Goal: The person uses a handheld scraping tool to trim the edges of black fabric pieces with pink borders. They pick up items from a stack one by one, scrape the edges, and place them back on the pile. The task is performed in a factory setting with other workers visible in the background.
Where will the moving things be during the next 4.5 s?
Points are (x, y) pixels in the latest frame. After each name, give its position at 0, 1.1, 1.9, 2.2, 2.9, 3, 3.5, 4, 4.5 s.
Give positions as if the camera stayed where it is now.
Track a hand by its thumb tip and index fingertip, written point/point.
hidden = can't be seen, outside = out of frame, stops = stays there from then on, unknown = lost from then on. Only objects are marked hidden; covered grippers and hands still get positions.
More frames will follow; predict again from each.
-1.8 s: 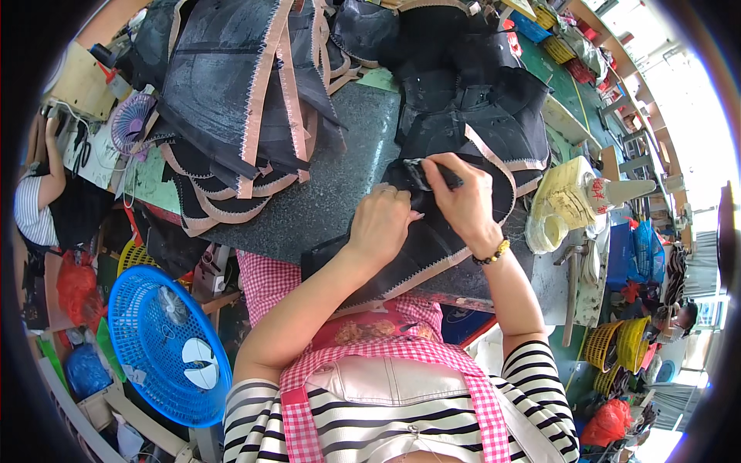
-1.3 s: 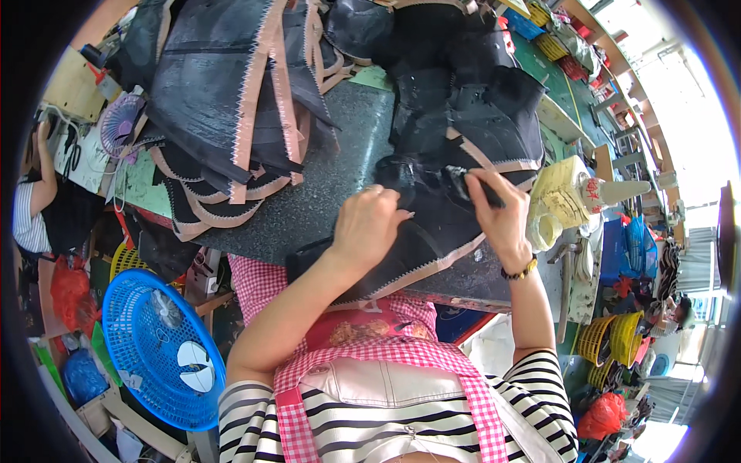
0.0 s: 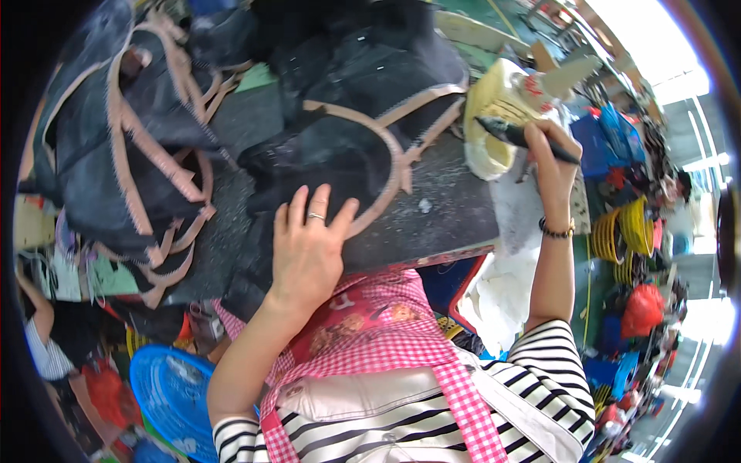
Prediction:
black handheld scraper brush: (523, 138) (352, 179) (520, 139) (537, 180) (247, 183) (236, 189) (383, 132) (443, 143) (480, 156)
black fabric piece with pink border: (313, 185) (296, 196) (303, 183) (313, 181) (331, 184) (324, 176) (327, 172) (316, 171) (304, 99)
left hand: (331, 230)/(350, 199) (319, 260)/(315, 238) (310, 244)/(303, 231) (311, 254)/(301, 238) (278, 295)/(257, 284) (276, 296)/(255, 287) (250, 307)/(247, 295) (294, 178)/(256, 153) (254, 123)/(237, 72)
right hand: (516, 140)/(512, 141) (354, 188)/(357, 176) (513, 128)/(516, 129) (534, 166)/(533, 169) (230, 194)/(250, 195) (222, 199)/(240, 199) (384, 154)/(381, 146) (413, 160)/(414, 159) (493, 146)/(480, 156)

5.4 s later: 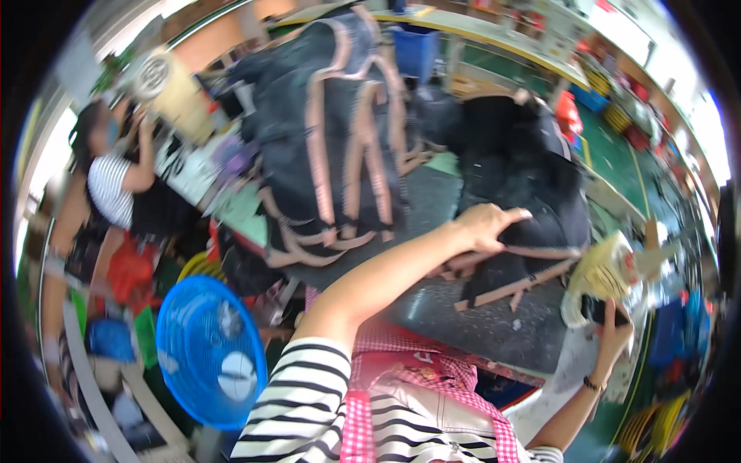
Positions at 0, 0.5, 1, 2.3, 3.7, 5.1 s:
black handheld scraper brush: (602, 311) (599, 312) (508, 244) (516, 257) (522, 240) (462, 253)
black fabric piece with pink border: (521, 220) (483, 276) (469, 279) (429, 282) (436, 270) (457, 276)
left hand: (497, 252)/(522, 215) (482, 296)/(487, 248) (462, 277)/(462, 249) (459, 330)/(477, 304) (430, 317)/(439, 300) (380, 315)/(387, 303)
right hand: (610, 301)/(606, 305) (602, 304)/(601, 310) (505, 237)/(509, 235) (515, 258)/(516, 254) (506, 248)/(509, 244) (446, 256)/(446, 252)

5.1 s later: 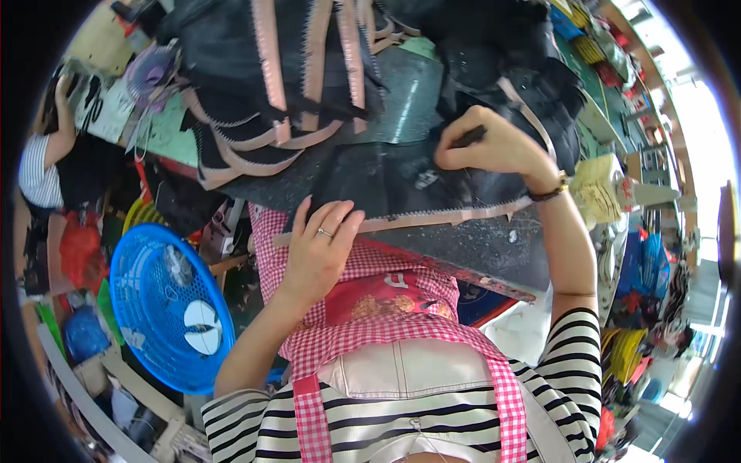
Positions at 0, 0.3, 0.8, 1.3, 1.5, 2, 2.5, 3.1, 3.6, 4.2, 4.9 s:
black handheld scraper brush: (454, 150) (462, 197) (377, 149) (511, 161) (479, 162) (439, 178) (445, 224) (602, 262) (602, 224) (597, 252) (493, 144)
black fabric piece with pink border: (446, 179) (438, 176) (435, 175) (452, 180) (446, 179) (435, 176) (431, 177) hidden outside stops
black fabric piece with pink border: (527, 93) (527, 93) (527, 93) (527, 93) (527, 93) (527, 93) (527, 93) (527, 93) (526, 138) (474, 187) (449, 192)
left hand: (350, 234)/(358, 218) (349, 240)/(346, 225) (347, 247)/(348, 240) (340, 247)/(330, 244) (336, 247)/(328, 242) (318, 209)/(307, 192) (337, 207)/(328, 198) unknown
right hand: (435, 154)/(432, 149) (452, 208)/(451, 200) (360, 156)/(370, 146) (491, 149)/(494, 163) (475, 149)/(484, 155) (439, 185)/(435, 164) (448, 240)/(438, 214) (615, 264)/(604, 253) (609, 216)/(605, 216) (602, 240)/(595, 241) (486, 133)/(486, 128)

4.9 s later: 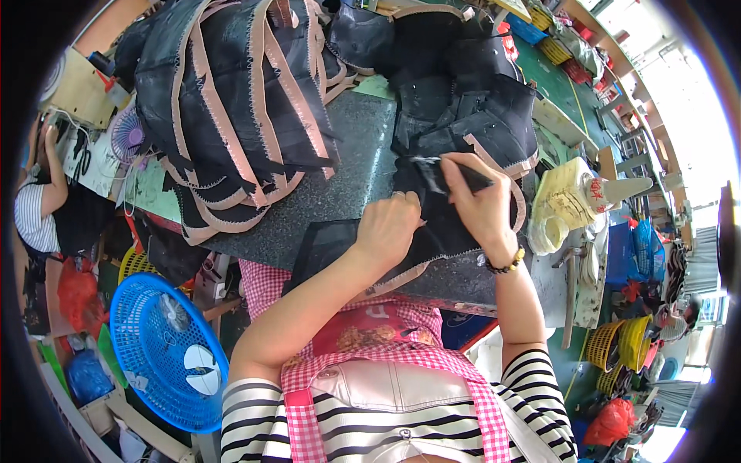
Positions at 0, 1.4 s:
black handheld scraper brush: (452, 176) (564, 235)
black fabric piece with pink border: (417, 226) (420, 207)
left hand: (420, 222)/(406, 207) (451, 259)/(464, 234)
right hand: (442, 166)/(444, 161) (566, 230)/(567, 228)

